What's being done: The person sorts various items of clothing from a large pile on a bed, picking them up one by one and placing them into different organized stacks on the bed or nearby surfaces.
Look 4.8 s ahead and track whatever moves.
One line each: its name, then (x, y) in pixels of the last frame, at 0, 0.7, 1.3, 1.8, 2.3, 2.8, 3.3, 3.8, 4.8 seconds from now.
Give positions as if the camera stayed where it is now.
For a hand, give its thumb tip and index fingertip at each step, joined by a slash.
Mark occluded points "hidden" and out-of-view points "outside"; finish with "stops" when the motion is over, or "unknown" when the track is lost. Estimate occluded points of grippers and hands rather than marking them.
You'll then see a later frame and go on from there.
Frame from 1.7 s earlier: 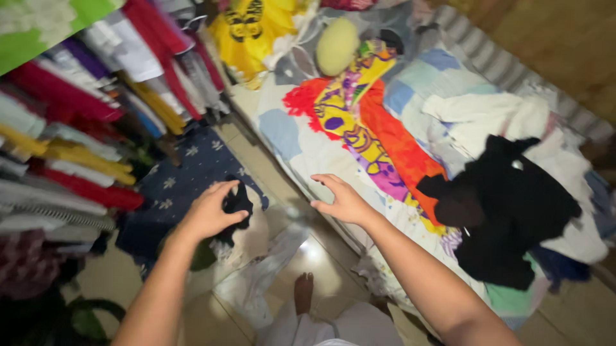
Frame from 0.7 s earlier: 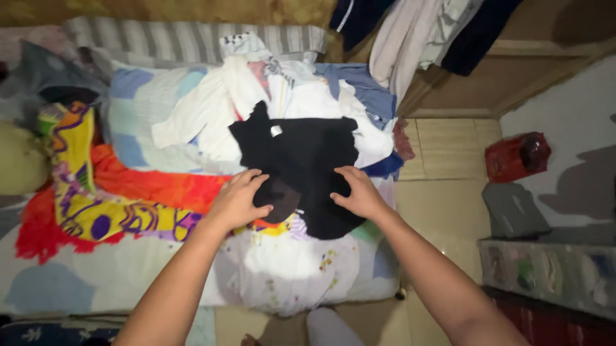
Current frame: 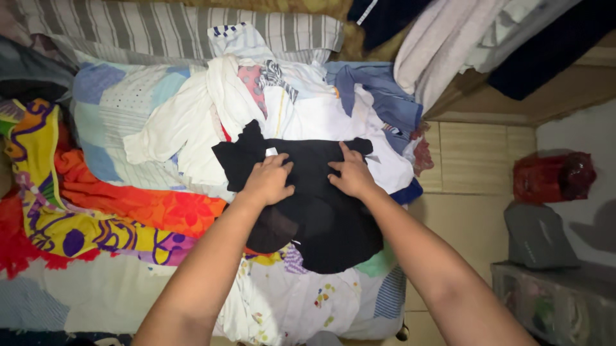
black shirt: (316, 197) (309, 206) (300, 239) (258, 324) outside outside stops
small black garment: (272, 229) (272, 229) (272, 229) (272, 229) (272, 229) (272, 229) (272, 229) (272, 229) (250, 258)
left hand: (291, 190)/(290, 163) (304, 204)/(302, 164) (291, 281)/(285, 255) outside outside outside outside outside (251, 300)/(238, 263)
right hand: (331, 178)/(331, 164) (327, 182)/(323, 181) (302, 277)/(294, 248) outside outside outside outside outside (270, 291)/(258, 263)

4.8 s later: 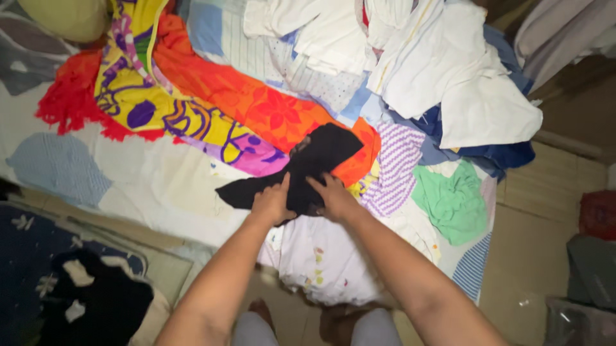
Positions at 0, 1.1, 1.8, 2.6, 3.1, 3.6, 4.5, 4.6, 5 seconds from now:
small black garment: (300, 175) outside hidden hidden hidden hidden hidden hidden hidden
left hand: (292, 219)/(286, 176) outside outside outside/(434, 326) outside/(493, 309) (495, 316)/(478, 280) (611, 312)/(583, 290) outside/(589, 281) outside/(599, 223)
right hand: (315, 215)/(309, 181) outside outside outside/(555, 317) (612, 332)/(606, 304) outside outside outside (594, 138)/(585, 130)

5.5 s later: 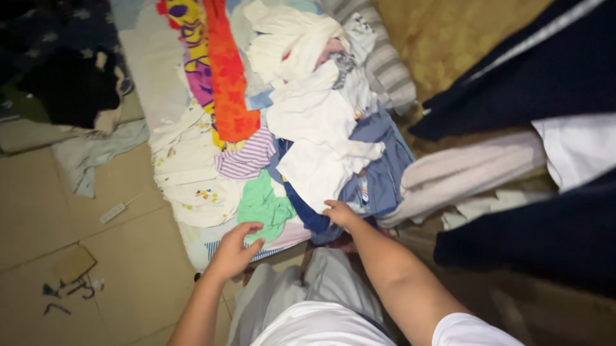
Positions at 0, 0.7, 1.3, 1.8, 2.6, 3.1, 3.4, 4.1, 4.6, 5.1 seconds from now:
white garment: (321, 171) (324, 177) (335, 177) (283, 232) (111, 248) (80, 208) (59, 178) (34, 138) (18, 118) (35, 71)
left hand: (262, 241)/(260, 226) (270, 241)/(267, 228) (276, 230)/(272, 216) (251, 251)/(240, 215) outside outside outside outside outside outside
right hand: (323, 211)/(324, 202) (334, 199)/(336, 197) (344, 198)/(344, 194) (275, 238)/(267, 233) outside outside outside outside outside outside

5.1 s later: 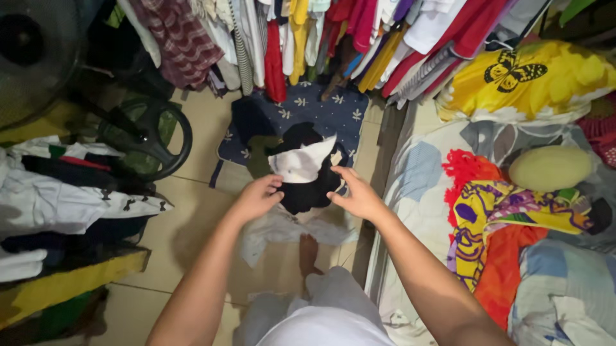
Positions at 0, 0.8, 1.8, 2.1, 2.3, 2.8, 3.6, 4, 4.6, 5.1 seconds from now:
left hand: (280, 195)/(280, 180) (234, 303)/(244, 281) outside outside outside outside outside outside outside outside
right hand: (329, 196)/(332, 168) (288, 315)/(296, 291) outside outside outside outside outside outside outside outside

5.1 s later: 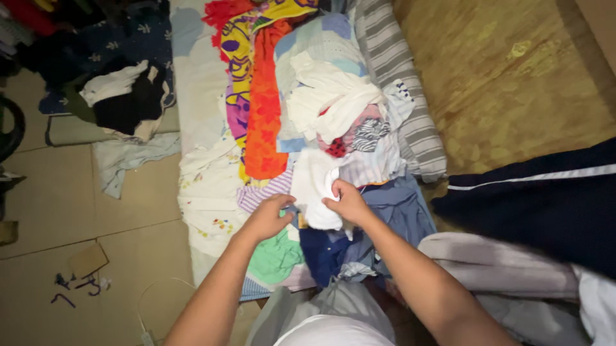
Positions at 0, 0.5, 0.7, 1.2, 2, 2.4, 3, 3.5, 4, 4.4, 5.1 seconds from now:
white garment: (316, 188) (247, 214) (217, 215) (171, 227) (84, 235) (30, 249) outside outside outside outside outside
left hand: (291, 216)/(293, 200) (218, 233)/(221, 214) (181, 239)/(177, 214) (125, 257)/(121, 230) (18, 266)/(21, 246) outside outside outside outside outside outside
right hand: (325, 202)/(338, 198) (244, 216)/(249, 207) (207, 235)/(212, 206) (140, 261)/(140, 230) (20, 277)/(15, 233) outside outside outside outside outside outside

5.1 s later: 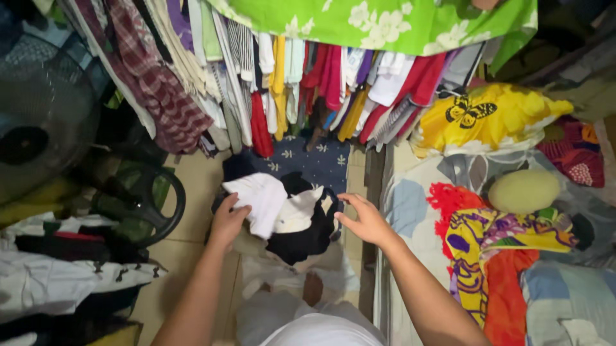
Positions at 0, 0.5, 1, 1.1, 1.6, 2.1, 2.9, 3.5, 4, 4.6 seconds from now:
white garment: (258, 200) (304, 208) (304, 208) (304, 208) (304, 208) hidden hidden hidden hidden hidden
left hand: (249, 207)/(240, 193) (268, 201)/(267, 188) (310, 203)/(317, 193) (323, 218)/(331, 208) (398, 342)/(412, 337) outside outside outside outside outside
right hand: (337, 215)/(339, 195) (350, 205)/(355, 188) (395, 264)/(410, 252) (401, 294)/(417, 284) outside outside outside outside unknown

